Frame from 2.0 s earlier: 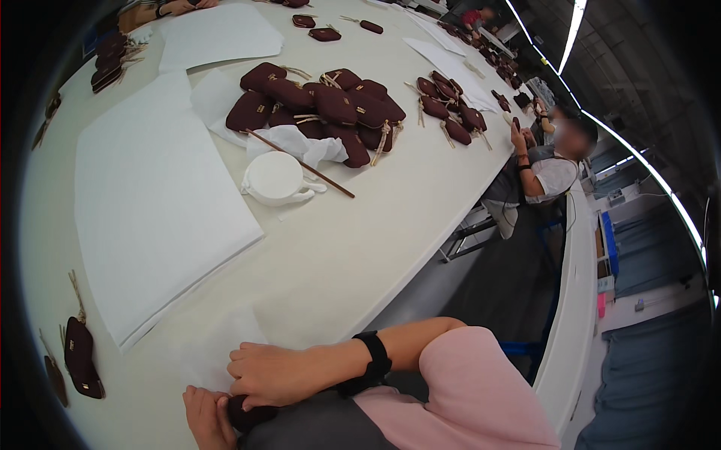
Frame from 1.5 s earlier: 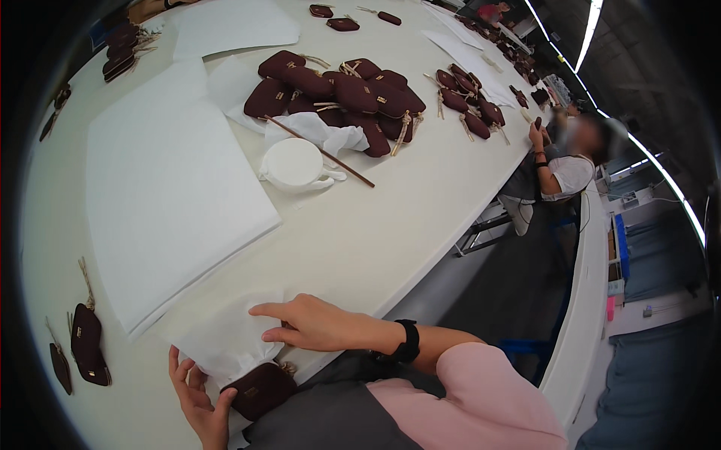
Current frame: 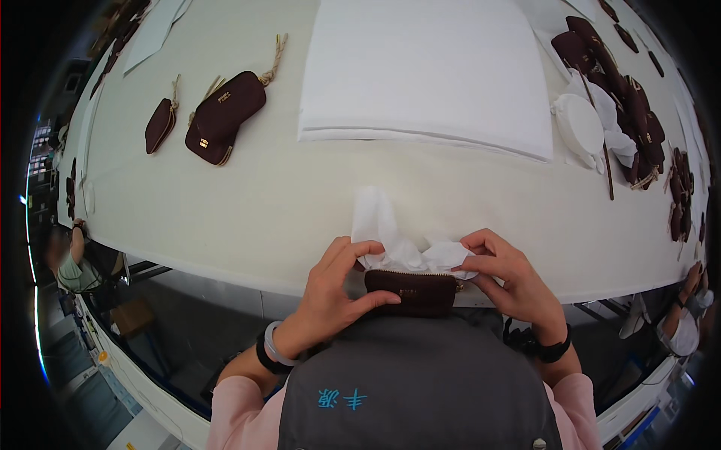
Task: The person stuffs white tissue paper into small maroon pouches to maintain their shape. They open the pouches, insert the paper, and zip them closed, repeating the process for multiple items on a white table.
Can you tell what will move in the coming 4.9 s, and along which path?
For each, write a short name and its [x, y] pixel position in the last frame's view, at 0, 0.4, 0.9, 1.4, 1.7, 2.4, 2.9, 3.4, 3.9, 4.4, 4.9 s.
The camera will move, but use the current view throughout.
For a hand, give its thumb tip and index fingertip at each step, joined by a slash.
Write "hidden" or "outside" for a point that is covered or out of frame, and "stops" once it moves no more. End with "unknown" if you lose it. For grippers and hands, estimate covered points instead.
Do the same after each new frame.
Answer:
maroon zippered pouch: [411, 292] [381, 290] [410, 289] [425, 286] [411, 284] [422, 291] [427, 289] [414, 297] [401, 300] [376, 301] [376, 279]
white tissue paper sheet: [400, 247] [385, 327] [398, 341] [393, 346] [394, 346] [393, 353] [396, 358] [393, 351] [414, 337] [414, 308] [412, 303]
left hand: [395, 300]/[382, 256] [329, 207]/[338, 203] [398, 295]/[406, 279] [401, 291]/[418, 288] [393, 297]/[417, 290] [413, 296]/[413, 285] [412, 297]/[419, 282] [384, 293]/[400, 291] [375, 327]/[376, 307] [384, 314]/[385, 300] [384, 316]/[376, 304]
right hand: [472, 284]/[457, 271] [463, 303]/[442, 298] [451, 306]/[438, 289] [444, 296]/[439, 289] [437, 298]/[430, 284] [438, 309]/[428, 299] [458, 299]/[448, 294] [441, 298]/[435, 285] [458, 331]/[428, 322] [411, 298]/[404, 284] [407, 288]/[395, 279]

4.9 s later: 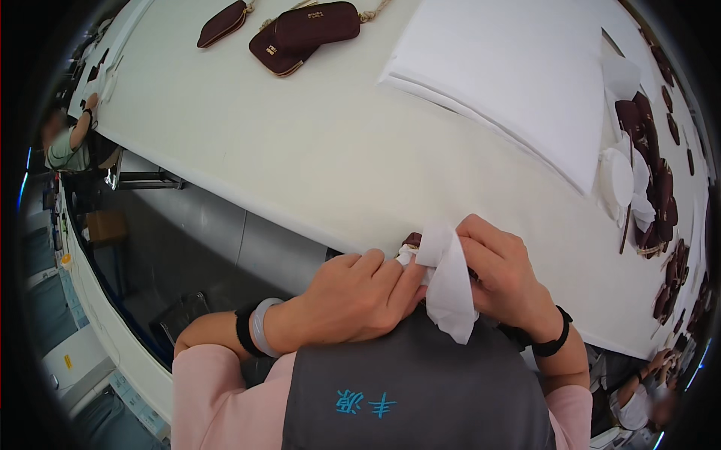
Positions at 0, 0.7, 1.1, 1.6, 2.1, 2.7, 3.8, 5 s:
maroon zippered pouch: [415, 243] [446, 307] [438, 313] [459, 272] [454, 294] [454, 304] [444, 301] [441, 269]
white tissue paper sheet: [445, 279] [447, 275] [456, 272] [436, 315] [448, 284] [462, 288] [443, 294] [439, 268]
left hand: [405, 286]/[404, 270] [427, 272]/[438, 248] [442, 283]/[447, 253] [415, 302]/[431, 289] [429, 290]/[444, 272] [420, 276]/[456, 272] [433, 279]/[457, 258] [379, 259]/[396, 256]
right hand: [444, 262]/[441, 247] [463, 290]/[472, 271] [458, 328]/[465, 290] [477, 317]/[473, 312] [472, 302]/[481, 290] [481, 289]/[491, 263] [472, 314]/[463, 295] [478, 274]/[473, 264]

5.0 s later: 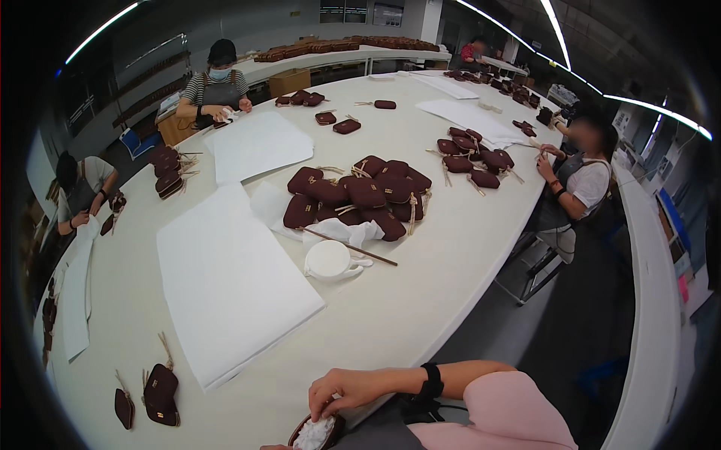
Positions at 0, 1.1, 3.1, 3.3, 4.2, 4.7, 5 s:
white tissue paper sheet: [314, 433] [316, 436] [313, 439] [318, 437] [318, 422] [311, 411] [312, 409]
left hand: outside/[295, 449] outside outside/[310, 449] outside/[310, 447] [329, 447]/[309, 433] [314, 422]/[305, 415] [316, 419]/[305, 417]
right hand: [325, 416]/[316, 417] [347, 434]/[321, 429] [349, 442]/[323, 441] [352, 431]/[327, 431] [345, 437]/[310, 426] [328, 411]/[321, 403] [323, 408]/[329, 403]

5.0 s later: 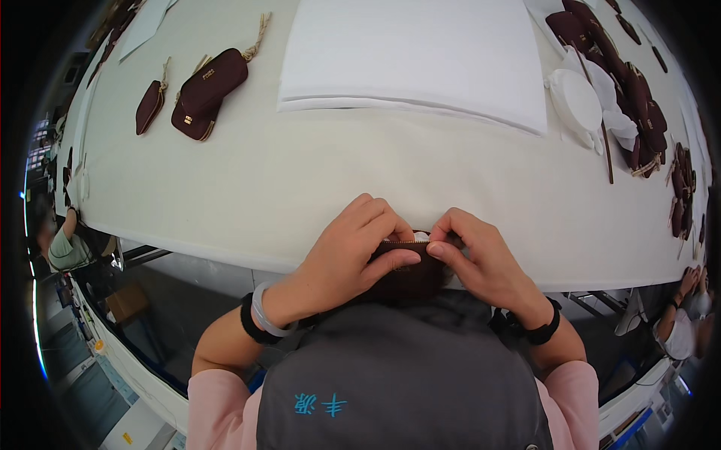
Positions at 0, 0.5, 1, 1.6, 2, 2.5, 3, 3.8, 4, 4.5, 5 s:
maroon zippered pouch: [410, 270] [410, 272] [403, 267] [406, 269] [402, 273] [409, 273] [411, 273] [431, 275] [433, 279] [422, 279] [432, 281]
white tissue paper sheet: [417, 236] [410, 234] [404, 232] [408, 233] hidden hidden hidden hidden hidden [441, 259] hidden
left hand: [411, 254]/[403, 241] [412, 239]/[397, 230] [399, 255]/[381, 235] [400, 243]/[385, 234] [397, 230]/[401, 216] [405, 250]/[404, 193] [410, 245]/[408, 188] [432, 251]/[443, 235] [433, 256]/[446, 242] [431, 262]/[440, 253] [437, 267]/[442, 260]
right hand: [430, 246]/[441, 244] [431, 235]/[432, 227] [427, 245]/[432, 235] [419, 240]/[441, 240] [409, 299]/[407, 231] [399, 311]/[419, 224] [397, 304]/[425, 213] [458, 257]/[463, 224] [454, 266]/[451, 235] [452, 288]/[452, 275] [468, 271]/[465, 259]

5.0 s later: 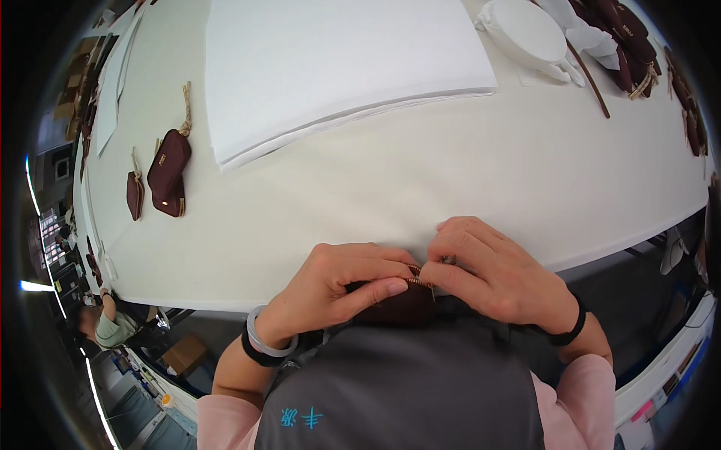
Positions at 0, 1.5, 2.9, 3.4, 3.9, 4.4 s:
maroon zippered pouch: [400, 301] [355, 338] [354, 356] [343, 362] [349, 383] [338, 371]
white tissue paper sheet: hidden [340, 319] [343, 340] [339, 348] [327, 357] [332, 354]
left hand: [404, 285]/[410, 275] [361, 370]/[372, 314] [359, 394]/[380, 339] [360, 397]/[375, 363] [358, 410]/[369, 371] [345, 398]/[361, 365]
right hand: [441, 280]/[431, 271] [403, 365]/[350, 324] [413, 357]/[401, 359] [393, 380]/[389, 380] [384, 372]/[363, 380] [401, 383]/[376, 383]

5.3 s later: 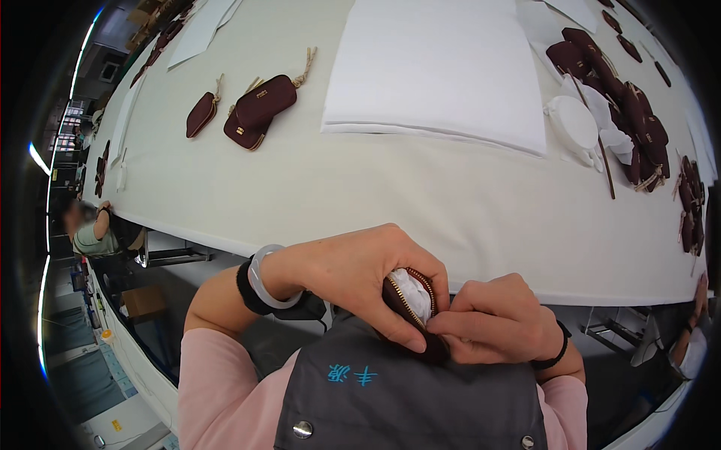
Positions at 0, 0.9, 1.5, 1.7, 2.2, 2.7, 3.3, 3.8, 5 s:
maroon zippered pouch: [413, 315] [423, 319] [419, 312] [422, 330] [382, 292] [395, 304] [394, 305] [399, 304] [414, 312]
white tissue paper sheet: [412, 295] [422, 298] [415, 283] [425, 310] [393, 273] [400, 292] [397, 293] [402, 284] [417, 303]
left hand: [411, 348]/[436, 316] [422, 358]/[441, 324] [419, 358]/[447, 321] [424, 378]/[452, 341] [373, 315]/[397, 282] [398, 339]/[422, 313] [399, 345]/[419, 319] [409, 351]/[422, 320] [424, 348]/[430, 314]
right hand: [450, 331]/[435, 319] [451, 321]/[439, 308] [452, 328]/[442, 306] [452, 340]/[441, 326] [441, 317]/[421, 290] [431, 310]/[426, 288] [433, 318]/[425, 293] [425, 307]/[419, 280] [459, 322]/[433, 299]

